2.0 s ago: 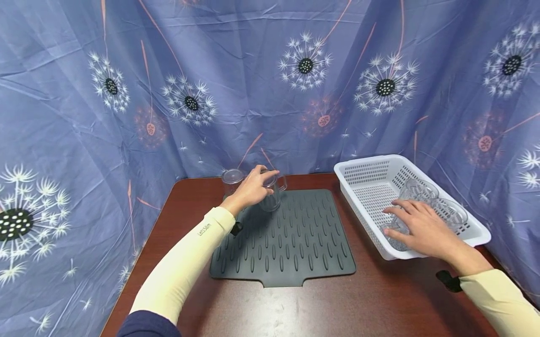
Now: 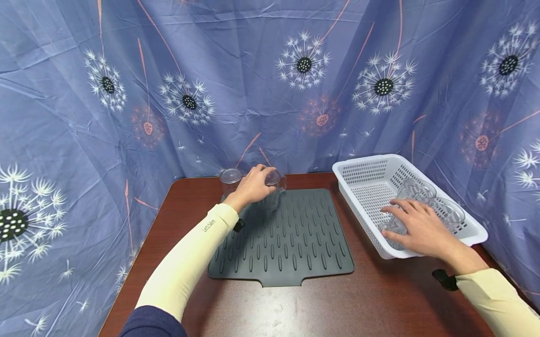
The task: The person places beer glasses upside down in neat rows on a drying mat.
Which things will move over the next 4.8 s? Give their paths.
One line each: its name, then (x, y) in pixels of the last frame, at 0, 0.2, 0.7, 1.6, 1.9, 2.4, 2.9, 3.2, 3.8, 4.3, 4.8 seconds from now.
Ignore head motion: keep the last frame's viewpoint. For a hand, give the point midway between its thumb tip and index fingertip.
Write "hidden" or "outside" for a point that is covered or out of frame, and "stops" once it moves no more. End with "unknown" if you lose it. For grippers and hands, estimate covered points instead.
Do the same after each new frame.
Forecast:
left hand: (281, 179) (280, 178) (280, 176) (283, 177) (283, 177) (283, 178) (277, 182) (271, 191) (263, 217) (258, 236) (258, 247)

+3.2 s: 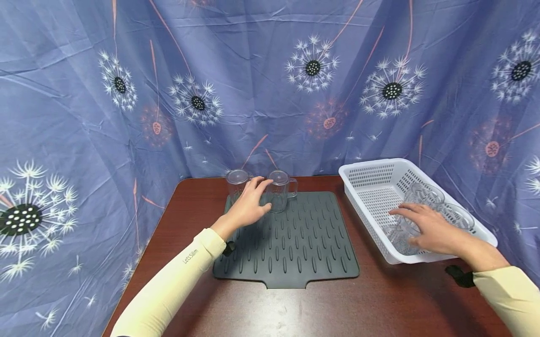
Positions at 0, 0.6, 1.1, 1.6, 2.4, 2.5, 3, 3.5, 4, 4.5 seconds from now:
clear beer mug with handle: (407, 234) (407, 234) (406, 232) (407, 229) (403, 211) (403, 209) (395, 199) (378, 202) (360, 208) (346, 214)
left hand: (277, 192) (269, 218) (263, 237) (263, 247) stops
right hand: (406, 228) (405, 229) (406, 225) (408, 219) (417, 200) (418, 197) (418, 189) (402, 190) (382, 195) (367, 200)

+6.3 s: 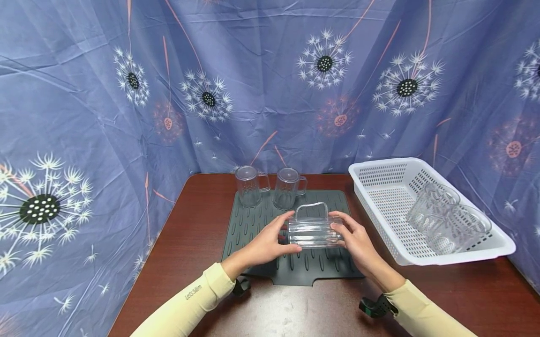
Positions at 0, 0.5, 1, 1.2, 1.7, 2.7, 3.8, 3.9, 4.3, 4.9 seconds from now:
clear beer mug with handle: (315, 232) (313, 231) (312, 228) (311, 226) (307, 222) (303, 217) (308, 212) (310, 210) (318, 203) (324, 198)
left hand: (303, 229) (306, 227) (308, 222) (308, 220) (303, 214) (306, 206) (316, 200) (318, 199) (328, 193) (335, 186)
right hand: (335, 219) (334, 220) (336, 221) (338, 222) (364, 219) (427, 205) (446, 210) stops

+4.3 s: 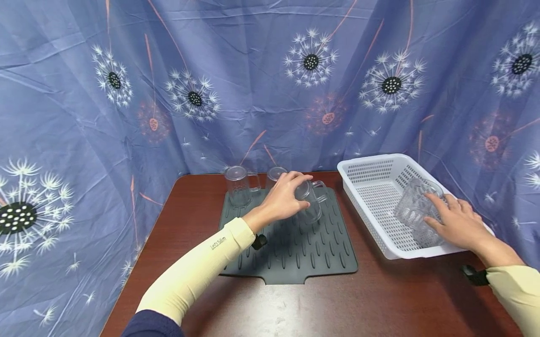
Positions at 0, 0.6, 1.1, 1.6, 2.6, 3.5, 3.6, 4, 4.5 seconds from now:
clear beer mug with handle: (307, 201) (313, 196) (315, 193) (315, 191) stops
left hand: (317, 191) (324, 184) (327, 181) (327, 180) (328, 179) (329, 178) (330, 178) (328, 178) (320, 185)

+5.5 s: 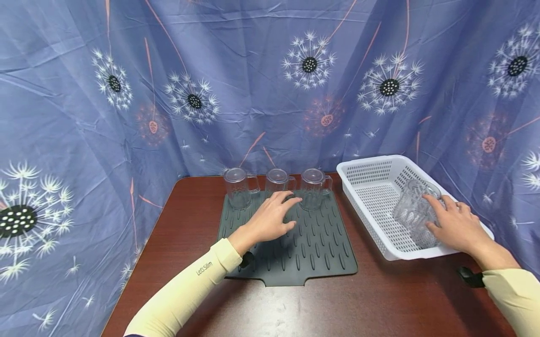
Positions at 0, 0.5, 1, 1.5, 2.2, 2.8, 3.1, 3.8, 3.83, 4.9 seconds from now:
clear beer mug with handle: (431, 228) (431, 228) (431, 228) (430, 229) (421, 229) (413, 224) (409, 219) (395, 204) (394, 203) (363, 213)
left hand: (304, 211) (294, 227) (282, 238) (279, 243) stops
right hand: (432, 210) (431, 210) (432, 209) (429, 209) (425, 212) (421, 206) (421, 202) (417, 191) (416, 191) (384, 199)

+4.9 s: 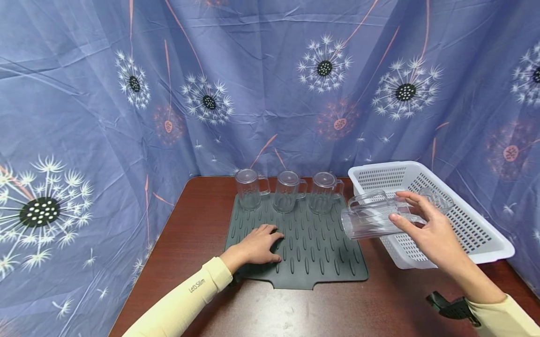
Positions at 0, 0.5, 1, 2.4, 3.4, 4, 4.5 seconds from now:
clear beer mug with handle: (375, 219) (360, 221) (345, 227) (323, 236) (311, 235) (307, 234) (302, 233)
right hand: (399, 206) (383, 208) (366, 214) (343, 219) (331, 221) (327, 224) (322, 228)

